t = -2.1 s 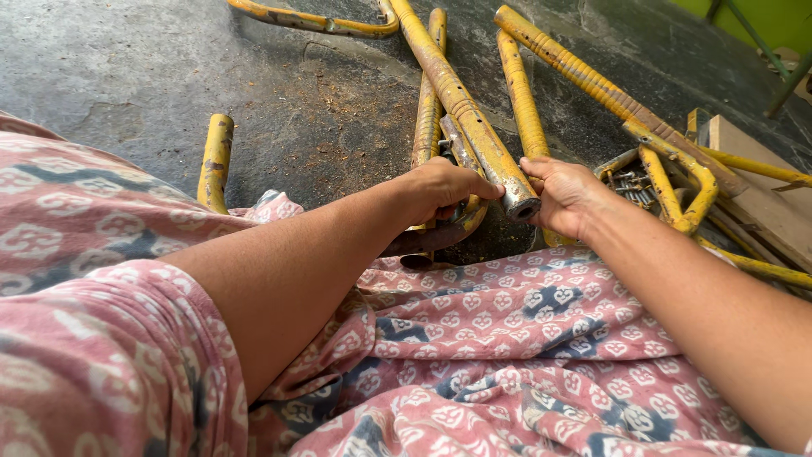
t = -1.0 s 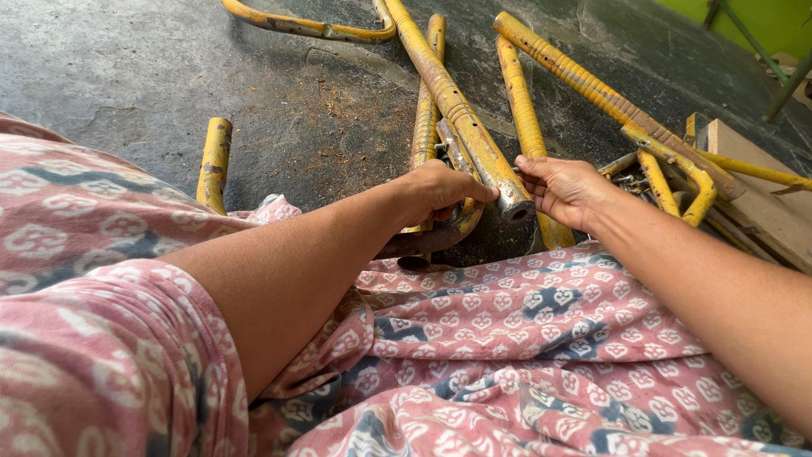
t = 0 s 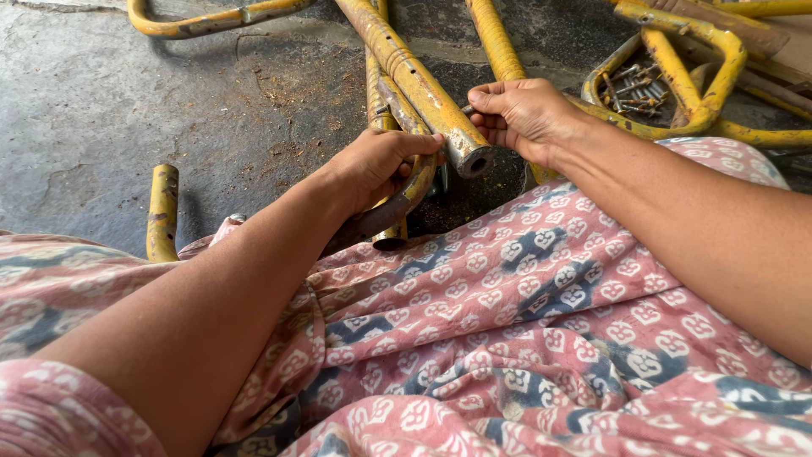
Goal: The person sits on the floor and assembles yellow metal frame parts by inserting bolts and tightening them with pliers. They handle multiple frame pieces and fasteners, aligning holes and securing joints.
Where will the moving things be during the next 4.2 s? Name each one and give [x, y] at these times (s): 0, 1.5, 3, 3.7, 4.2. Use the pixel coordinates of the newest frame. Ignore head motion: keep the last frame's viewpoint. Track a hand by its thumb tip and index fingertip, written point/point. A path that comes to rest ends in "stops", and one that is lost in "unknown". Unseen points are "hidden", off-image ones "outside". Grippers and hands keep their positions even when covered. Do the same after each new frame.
rusty U-shaped yellow tube: [340, 239] [318, 221] [306, 224] [309, 214] [304, 219]
long silver bolt: [468, 109] [467, 88] [452, 126] [448, 125] [442, 130]
left hand: [442, 140]/[437, 151] [430, 113]/[436, 128] [412, 173]/[381, 195] [408, 174]/[379, 192] [397, 189]/[370, 201]
right hand: [472, 95]/[473, 97] [477, 77]/[471, 75] [442, 103]/[465, 135] [439, 101]/[458, 135] [437, 108]/[454, 138]

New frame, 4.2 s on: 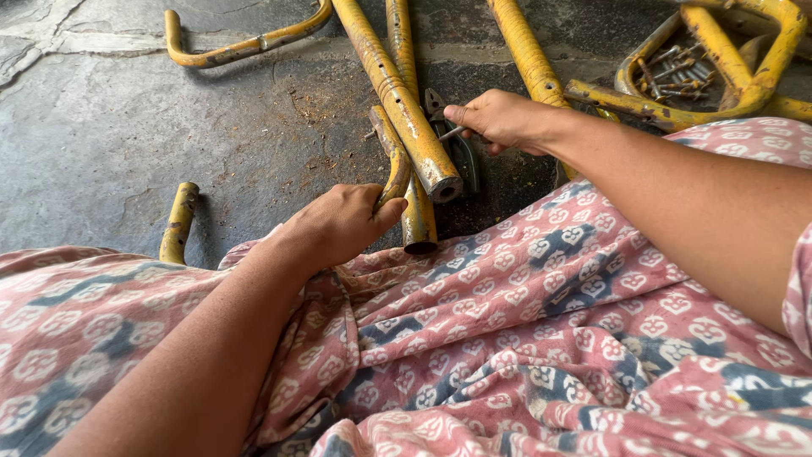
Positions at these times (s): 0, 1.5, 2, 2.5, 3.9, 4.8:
long silver bolt: [452, 133] [437, 142] [437, 140] [437, 139] [444, 137] [433, 138]
left hand: [403, 201]/[381, 214] [426, 206]/[373, 215] [403, 200]/[384, 212] [401, 211]/[383, 216] [403, 188]/[387, 207] [399, 195]/[387, 207]
right hand: [444, 112]/[466, 140] [419, 120]/[428, 153] [420, 119]/[436, 150] [417, 116]/[443, 150] [427, 105]/[436, 138] [419, 113]/[452, 144]

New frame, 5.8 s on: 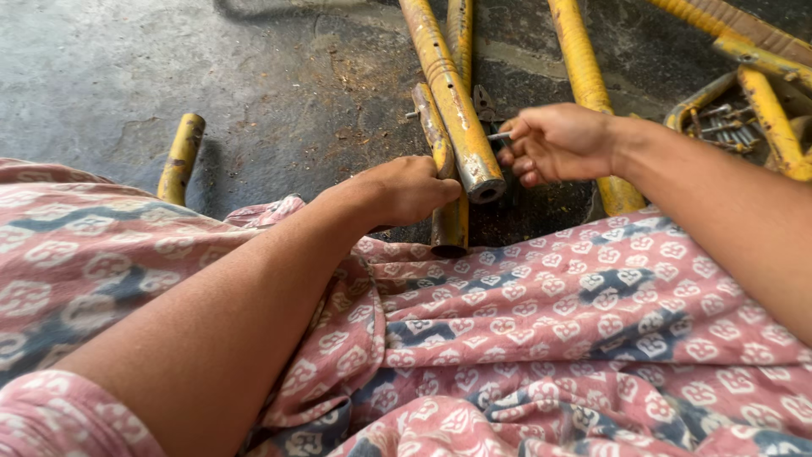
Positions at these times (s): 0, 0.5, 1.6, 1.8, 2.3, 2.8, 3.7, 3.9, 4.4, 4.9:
straight yellow tube with plugged end: [439, 70] [439, 70] [445, 42] [474, 43] [570, 51] [550, 68] [556, 68] [540, 69] [525, 76] [521, 69]
rusty U-shaped yellow tube: [343, 212] [340, 211] [359, 212] [368, 200] [350, 140] [341, 106] [353, 158] [343, 165] [330, 153] [326, 161]
long silver bolt: [499, 136] [499, 135] [521, 113] [564, 96] [611, 140] [549, 172] [606, 134] [591, 133] [555, 149] [555, 146]
straight yellow tube with open end: [459, 76] [459, 76] [459, 76] [459, 76] [483, 92] [450, 102] stops
U-shaped yellow tube with chipped paint: hidden hidden [320, 3] [345, 0] outside outside hidden hidden hidden hidden
left hand: [458, 185]/[431, 194] [453, 184]/[433, 196] [386, 121]/[378, 167] [371, 144]/[421, 219] [381, 98]/[418, 142] [338, 65]/[367, 109] [358, 114]/[387, 161] [449, 122]/[470, 169] [464, 120]/[479, 141] [452, 132]/[474, 145]
right hand: [512, 133]/[510, 140] [503, 109]/[523, 148] [477, 128]/[468, 143] [517, 105]/[501, 125] [557, 124]/[537, 137] [496, 163]/[481, 173] [552, 120]/[520, 136] [535, 122]/[497, 148] [500, 141]/[484, 174] [492, 134]/[481, 171]

